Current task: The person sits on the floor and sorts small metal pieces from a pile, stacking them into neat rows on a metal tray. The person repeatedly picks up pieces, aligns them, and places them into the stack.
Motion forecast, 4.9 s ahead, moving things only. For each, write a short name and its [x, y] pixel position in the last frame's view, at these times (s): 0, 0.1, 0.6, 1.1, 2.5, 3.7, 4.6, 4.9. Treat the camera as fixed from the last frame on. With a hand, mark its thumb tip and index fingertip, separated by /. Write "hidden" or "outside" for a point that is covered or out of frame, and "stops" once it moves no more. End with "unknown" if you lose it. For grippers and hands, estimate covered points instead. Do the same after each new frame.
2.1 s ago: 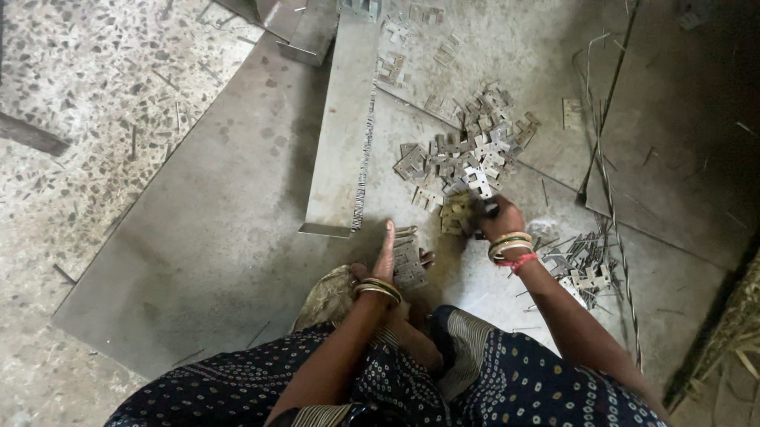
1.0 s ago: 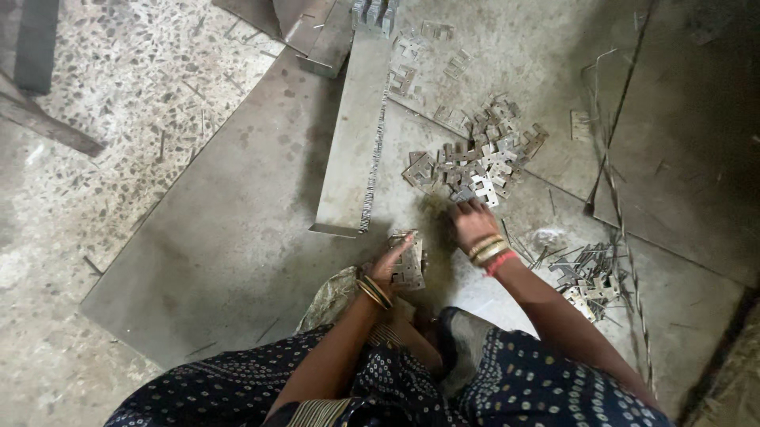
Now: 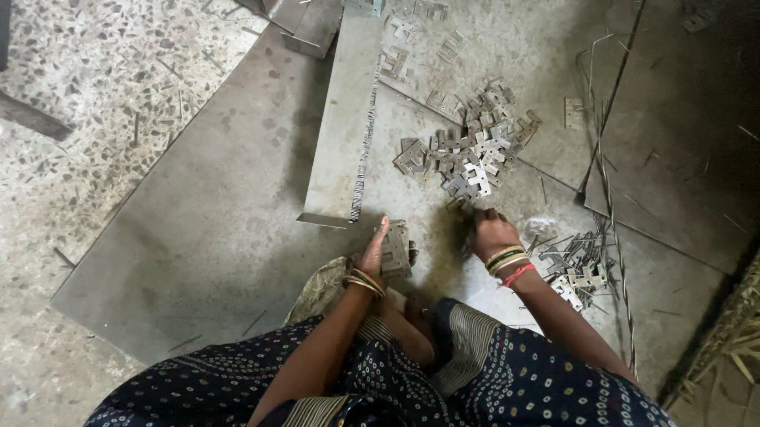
left hand: [386, 218]/[403, 230] [390, 219]/[407, 229] [407, 228]/[418, 226] [391, 219]/[412, 228] [395, 233]/[409, 232] [378, 220]/[401, 228] [392, 228]/[399, 228] [397, 237]/[409, 236]
right hand: [470, 220]/[477, 210] [476, 222]/[479, 210] [462, 215]/[474, 205] [435, 238]/[423, 229] [469, 193]/[481, 182] [436, 210]/[424, 199] [455, 211]/[450, 202] [493, 171]/[511, 164]

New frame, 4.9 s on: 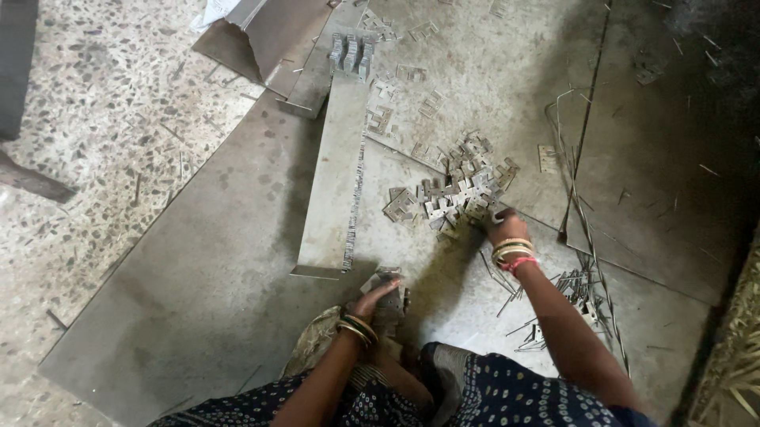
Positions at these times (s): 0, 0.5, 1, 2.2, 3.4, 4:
stack of E-shaped metal plates: [388, 295] [392, 296] [393, 291] [400, 298] [399, 295] [356, 223]
left hand: [391, 280]/[402, 278] [391, 272]/[402, 279] [394, 281]/[406, 280] [395, 266]/[404, 263] [396, 268]/[411, 269] [342, 240]/[353, 196]
right hand: [479, 214]/[495, 206] [458, 265]/[459, 256] [474, 232]/[463, 202] [417, 299]/[417, 296] [427, 290]/[404, 289] [387, 249]/[390, 226]

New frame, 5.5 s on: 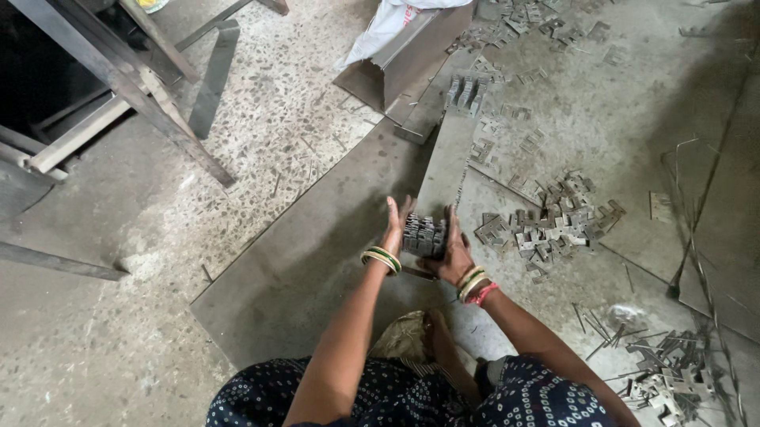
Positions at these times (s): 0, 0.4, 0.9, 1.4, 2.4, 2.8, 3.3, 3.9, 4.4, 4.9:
stack of E-shaped metal plates: [424, 235] [428, 237] [430, 238] [429, 243] [432, 238] [445, 176] [452, 123] stops
stack of E-shaped metal plates: hidden hidden hidden hidden hidden hidden hidden [478, 233] [481, 249] [497, 274]
pile of loose E-shaped metal plates: [556, 221] [556, 221] [556, 221] [556, 221] [556, 221] [556, 221] [556, 221] [563, 220] [557, 240] [565, 254]
left hand: [385, 193]/[411, 192] [386, 195]/[417, 194] [395, 201]/[423, 197] [388, 198]/[418, 194] [422, 253]/[430, 220] [434, 193]/[441, 162] [444, 143]/[443, 111] [475, 243]/[475, 227] [472, 256]/[474, 233] [498, 281]/[486, 270]
right hand: [421, 261]/[457, 202] [420, 264]/[454, 209] [416, 268]/[458, 209] [420, 267]/[448, 208] [446, 279]/[477, 228] [502, 308]/[531, 272] [540, 318]/[565, 289] [549, 234]/[569, 205] [529, 256]/[549, 220] [520, 302]/[527, 289]

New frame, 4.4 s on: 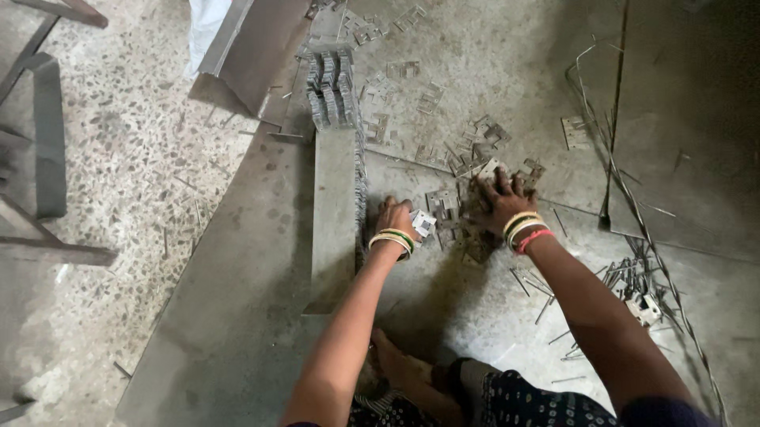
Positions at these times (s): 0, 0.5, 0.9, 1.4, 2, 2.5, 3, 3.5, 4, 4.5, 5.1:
stack of E-shaped metal plates: [420, 223] [437, 252] [467, 269] [467, 283] [456, 290] [438, 284] [434, 288] [441, 289] [447, 289] [446, 296] [445, 290]
pile of loose E-shaped metal plates: [480, 206] [468, 238] stops
left hand: [414, 233]/[408, 209] [439, 261]/[425, 252] [451, 274]/[451, 265] [445, 275]/[446, 273] [460, 291]/[456, 271] [440, 284]/[438, 263] [418, 269]/[434, 264] [419, 267]/[443, 268] [435, 275]/[446, 264] [442, 282]/[452, 277] [437, 273]/[446, 266]
right hand: [466, 218]/[476, 173] [467, 274]/[471, 257] [493, 281]/[496, 265] [500, 280]/[495, 265] [502, 241]/[511, 231] [473, 239]/[454, 220] [454, 261]/[451, 245] [468, 276]/[459, 262] [495, 281]/[507, 265] [510, 247]/[517, 231] [482, 265]/[483, 254]

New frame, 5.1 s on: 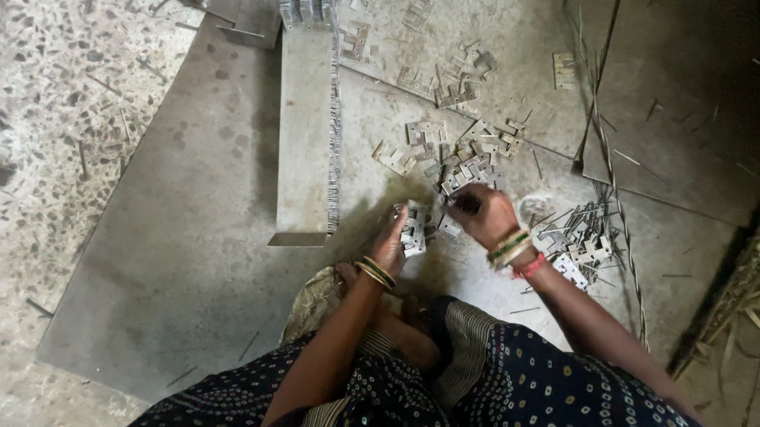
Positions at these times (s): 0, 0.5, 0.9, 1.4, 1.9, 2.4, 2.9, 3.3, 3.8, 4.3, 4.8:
stack of E-shaped metal plates: [411, 230] [412, 228] [413, 233] [410, 236] [406, 233] [411, 237] [408, 235] [407, 234] [404, 234] [401, 240] [398, 243]
left hand: [405, 213]/[413, 206] [395, 208]/[421, 210] [392, 206]/[422, 210] [391, 212]/[415, 211] [386, 209]/[409, 204] [397, 216]/[408, 207] [410, 222]/[411, 209] [385, 210]/[411, 211] [386, 210]/[401, 200] [405, 227]/[403, 215] [399, 226]/[397, 213]
right hand: [454, 205]/[456, 194] [461, 201]/[443, 176] [478, 207]/[471, 188] [460, 200]/[462, 183] [473, 215]/[462, 188] [464, 191]/[468, 176] [481, 183]/[478, 171] [466, 200]/[456, 178] [476, 201]/[464, 182] [464, 160]/[445, 132] [459, 175]/[450, 137]

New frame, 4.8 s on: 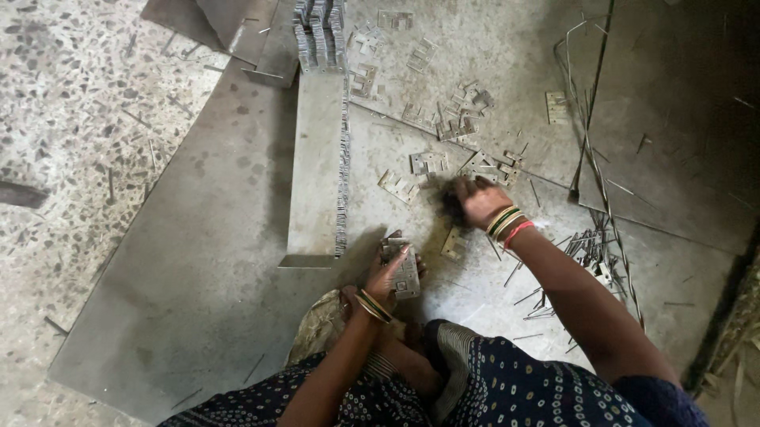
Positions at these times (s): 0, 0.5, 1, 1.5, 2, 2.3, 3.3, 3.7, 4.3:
left hand: [404, 252]/[402, 239] [406, 247]/[399, 229] [362, 234]/[410, 235] [363, 236]/[408, 243] [382, 234]/[413, 244] [393, 233]/[415, 239] [394, 248]/[407, 252] [393, 248]/[410, 251] [403, 254]/[412, 252]
right hand: [461, 203]/[452, 168] [452, 213]/[454, 201] [456, 211]/[453, 204] [459, 209]/[472, 202] [471, 242]/[454, 233] [472, 246]/[473, 236] [467, 200]/[462, 183] [486, 188]/[478, 164] [463, 220]/[458, 195]

